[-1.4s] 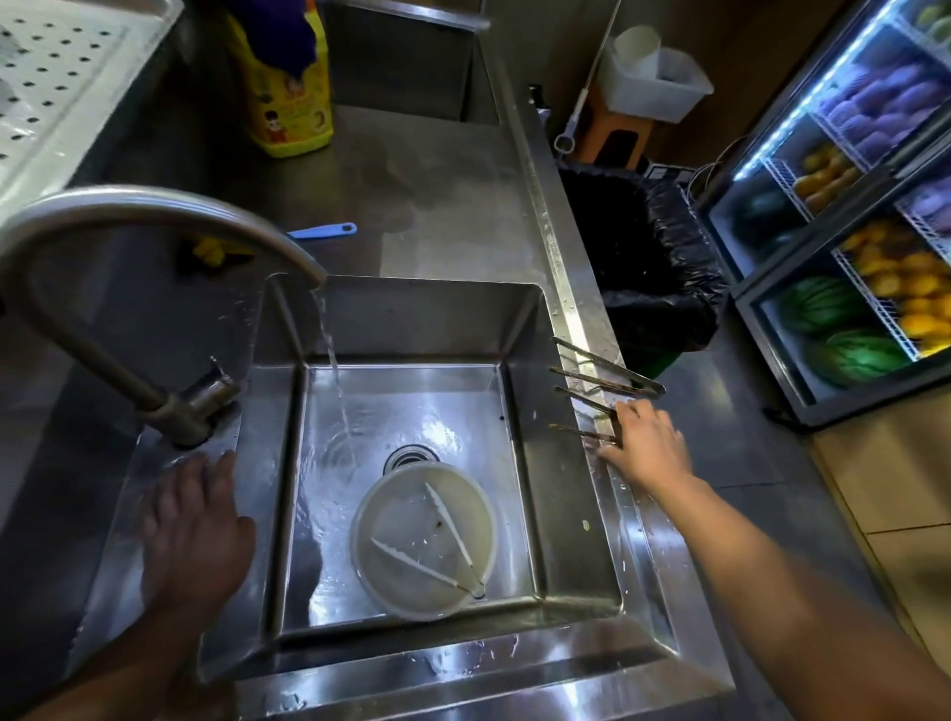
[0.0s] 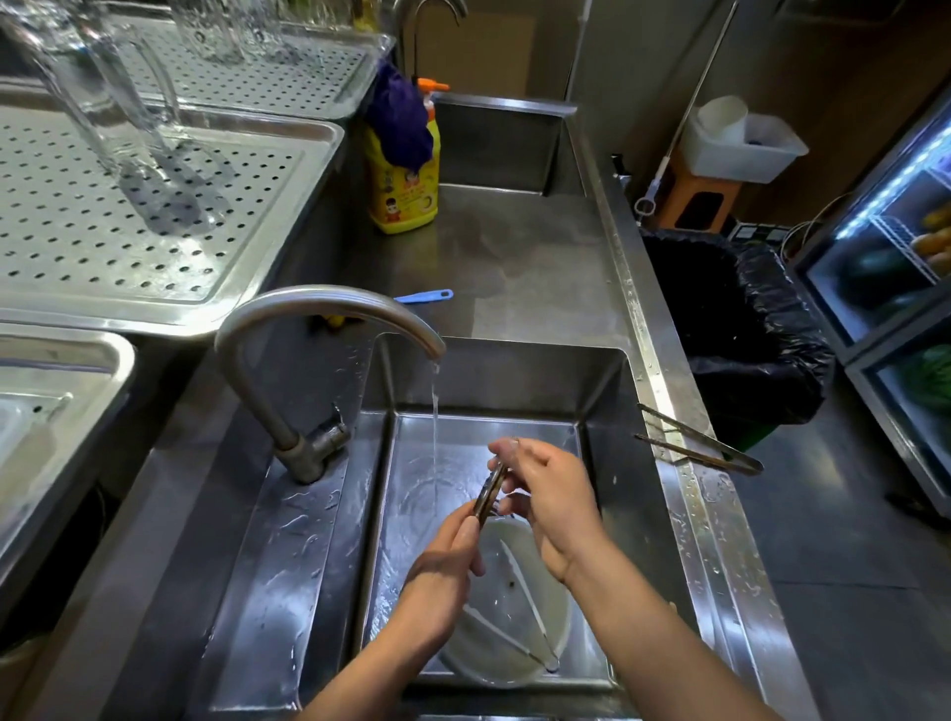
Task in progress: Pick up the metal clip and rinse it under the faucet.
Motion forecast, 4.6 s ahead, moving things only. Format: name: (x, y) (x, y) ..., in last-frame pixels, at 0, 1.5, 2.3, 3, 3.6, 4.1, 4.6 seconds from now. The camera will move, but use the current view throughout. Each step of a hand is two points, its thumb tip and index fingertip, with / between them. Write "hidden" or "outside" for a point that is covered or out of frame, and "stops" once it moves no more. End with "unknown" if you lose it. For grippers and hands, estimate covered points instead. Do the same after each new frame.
metal tongs: (489, 495) (467, 505) (440, 485) (452, 487) (473, 469) (477, 475) (471, 487)
left hand: (473, 520)/(496, 509) (459, 499)/(495, 504) (437, 480)/(462, 500) (446, 468)/(458, 487) (457, 432)/(464, 441) (446, 446)/(465, 440) (443, 447)/(459, 451)
right hand: (494, 457)/(485, 469) (453, 465)/(465, 472) (424, 455)/(424, 458) (460, 463)/(457, 467) (466, 489)/(456, 477) (472, 499)/(461, 502) (484, 476)/(460, 506)

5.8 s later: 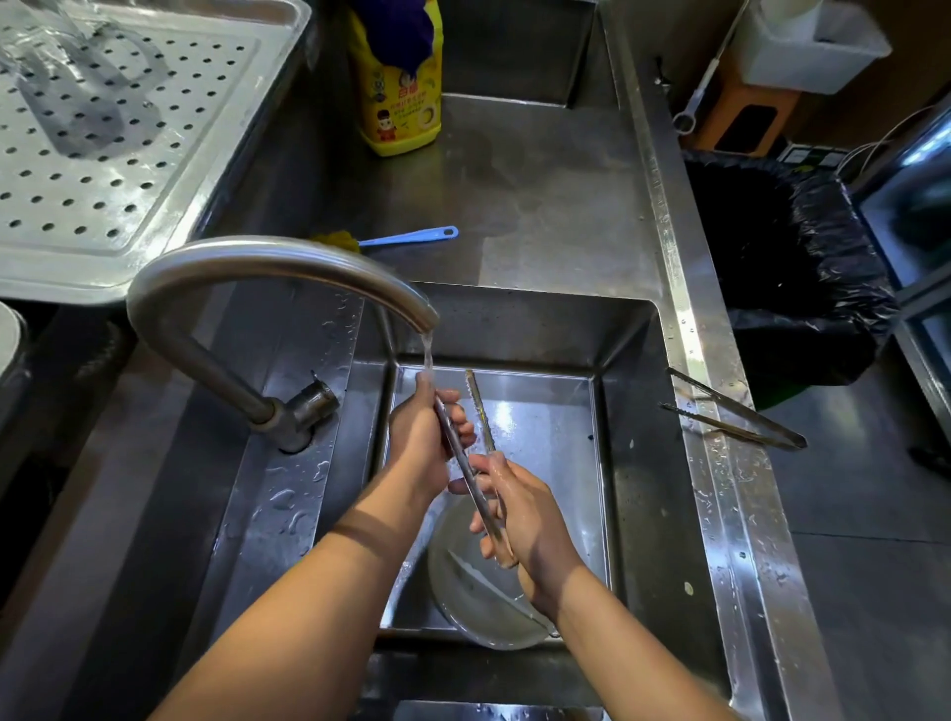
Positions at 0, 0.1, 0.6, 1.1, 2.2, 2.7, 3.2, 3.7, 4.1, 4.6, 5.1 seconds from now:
metal tongs: (475, 468) (481, 465) (474, 466) (442, 483) (412, 440) (417, 439) (418, 443) (407, 474) (411, 477) (422, 464) (430, 451)
left hand: (431, 375)/(459, 402) (433, 378)/(466, 410) (439, 390)/(470, 403) (446, 454)/(456, 441) (414, 480)/(444, 439) (421, 471)/(427, 485) (430, 484)/(425, 504) (411, 455)/(427, 469) (408, 423)/(440, 479) (401, 416)/(454, 445) (441, 373)/(440, 418)
right hand: (492, 450)/(465, 465) (502, 445)/(473, 466) (496, 443)/(456, 475) (476, 412)/(474, 432) (430, 410)/(421, 424) (425, 434)/(421, 442) (435, 409)/(429, 424) (424, 374)/(414, 384) (408, 393)/(397, 403) (412, 414)/(422, 436) (439, 464)/(433, 450)

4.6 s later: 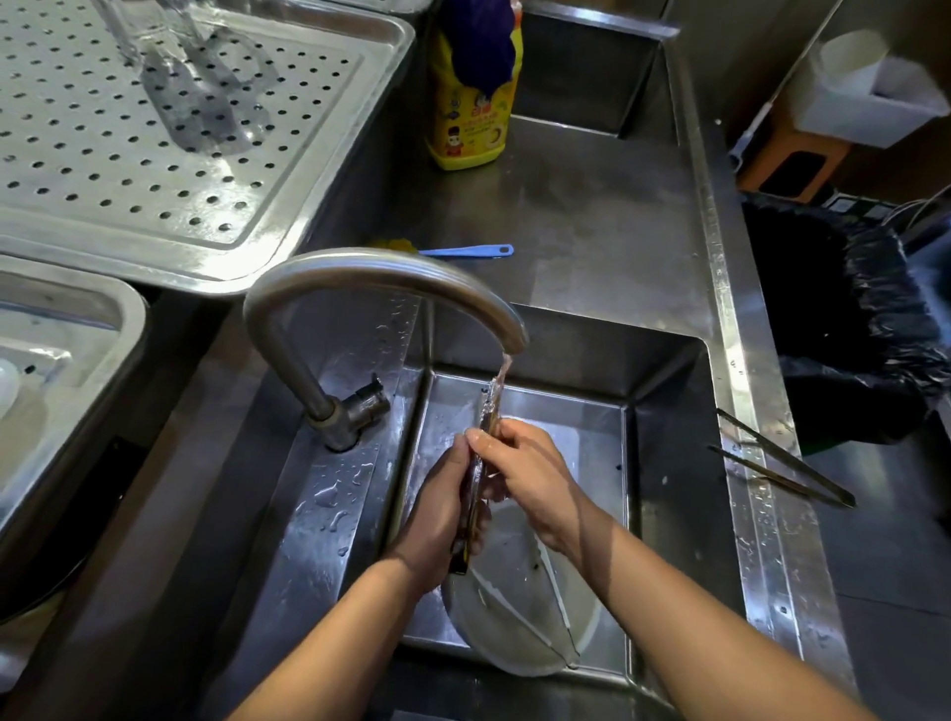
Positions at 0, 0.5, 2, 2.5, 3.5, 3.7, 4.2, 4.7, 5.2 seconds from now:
metal tongs: (474, 479) (484, 466) (531, 470) (518, 462) (469, 390) (469, 391) (498, 385) (486, 389) (514, 474)
left hand: (461, 428)/(504, 463) (504, 391)/(496, 434) (493, 417)/(514, 433) (496, 410)/(506, 419) (384, 513)/(400, 475) (378, 516)/(393, 469) (367, 517)/(383, 482) (368, 517)/(382, 487) (368, 517)/(379, 493)
right hand: (469, 428)/(475, 451) (488, 480)/(484, 465) (532, 493)/(524, 532) (531, 468)/(503, 502) (456, 371)/(454, 382) (473, 357)/(453, 376) (511, 360)/(475, 363) (472, 361)/(436, 365) (532, 468)/(492, 479)

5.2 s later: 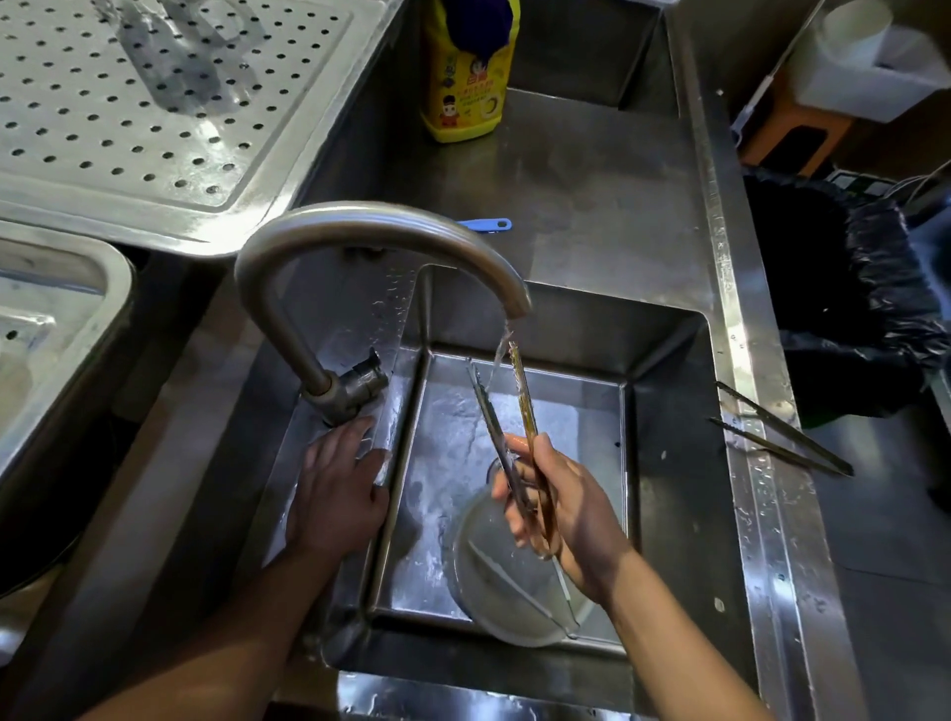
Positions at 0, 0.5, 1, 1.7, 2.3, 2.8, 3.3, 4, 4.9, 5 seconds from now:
metal tongs: (517, 443) (544, 521) (521, 546) (525, 565) stops
metal tongs: (782, 436) (782, 436) (782, 436) (782, 436) (750, 427) (707, 410) (553, 494) (523, 449) (478, 423) (479, 423)
left hand: (368, 492)/(379, 469) (368, 493)/(379, 463) (369, 489)/(376, 475) (370, 491)/(376, 453) (371, 490)/(378, 450) (367, 493)/(375, 449) (511, 502)/(523, 491) (513, 475)/(523, 476) (476, 439)/(498, 463) (481, 441)/(502, 459)
right hand: (534, 438)/(494, 451) (543, 536)/(562, 546) (532, 558)/(541, 547) (731, 484)/(742, 459) (750, 454)/(789, 430) (705, 447)/(732, 425) (531, 479)/(550, 483) (515, 435)/(512, 439) (459, 416)/(470, 414) (472, 384)/(474, 409)

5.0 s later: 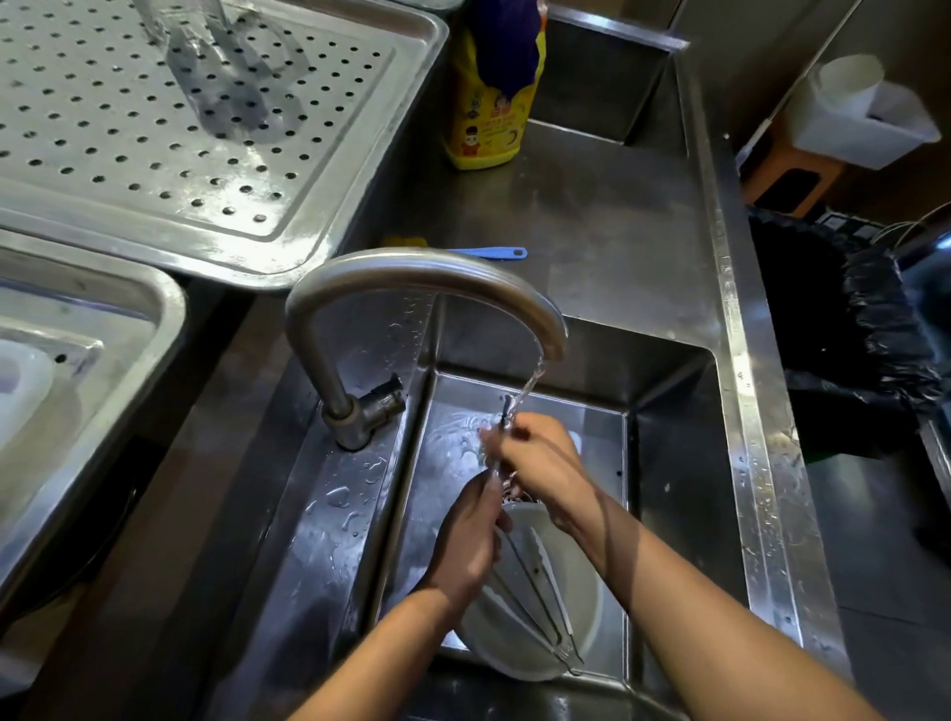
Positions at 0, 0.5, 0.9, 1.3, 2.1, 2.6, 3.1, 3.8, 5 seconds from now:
metal tongs: (498, 453) (504, 457) (501, 451) (516, 485) (535, 488) (509, 471) (496, 446) (487, 452) (497, 449)
left hand: (499, 472)/(519, 490) (496, 478)/(518, 496) (497, 469)/(524, 477) (510, 467)/(532, 492) (521, 419)/(536, 415) (524, 462)/(533, 431) (492, 477)/(486, 422) (475, 485)/(486, 424) (495, 376)/(533, 419)
right hand: (491, 414)/(492, 439) (500, 418)/(510, 419) (485, 448)/(497, 455) (515, 458)/(497, 466) (534, 462)/(519, 478) (534, 413)/(530, 401) (502, 428)/(487, 415) (495, 414)/(488, 424) (504, 386)/(498, 402)

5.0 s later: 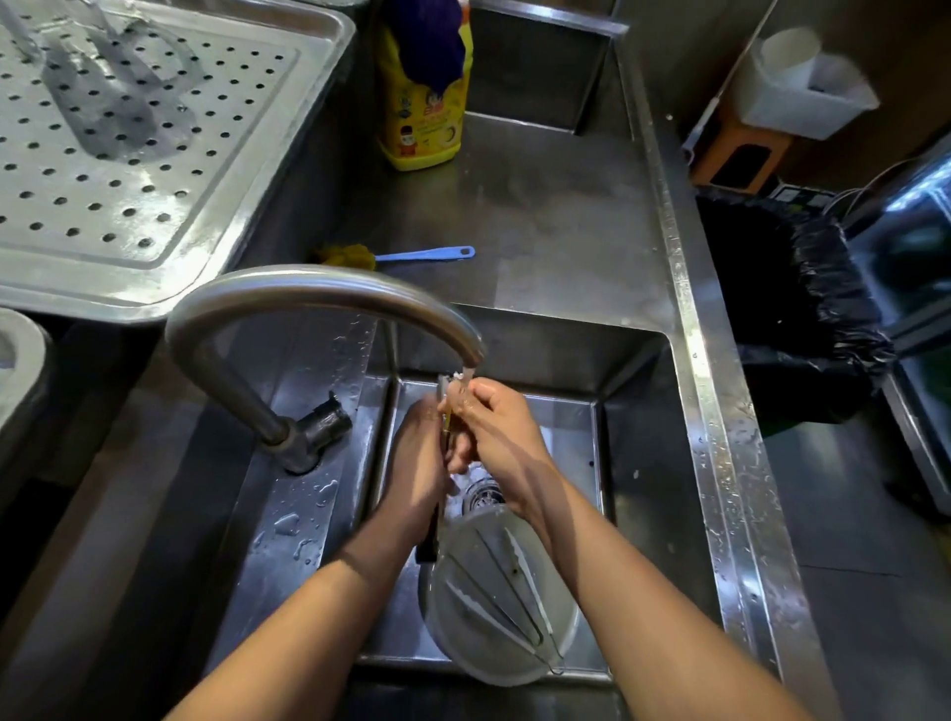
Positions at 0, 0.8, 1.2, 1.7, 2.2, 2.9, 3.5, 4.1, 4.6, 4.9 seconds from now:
metal tongs: (441, 461) (483, 446) (483, 474) (472, 461) (423, 397) (487, 500) (495, 566) (498, 566) (494, 621) (494, 621)
left hand: (433, 385)/(477, 425) (459, 381)/(473, 395) (467, 416)/(478, 429) (472, 427)/(479, 441) (340, 501)/(349, 475) (329, 536)/(334, 489) (328, 532)/(334, 483) (328, 529)/(334, 480) (328, 534)/(329, 486) (329, 536)/(331, 488)
right hand: (444, 394)/(440, 411) (472, 485)/(467, 462) (478, 461)/(458, 460) (473, 439)/(450, 437) (430, 353)/(409, 376) (476, 486)/(468, 492) (505, 591)/(513, 576) (496, 572)/(494, 553) (379, 465)/(376, 460) (340, 398)/(355, 415)

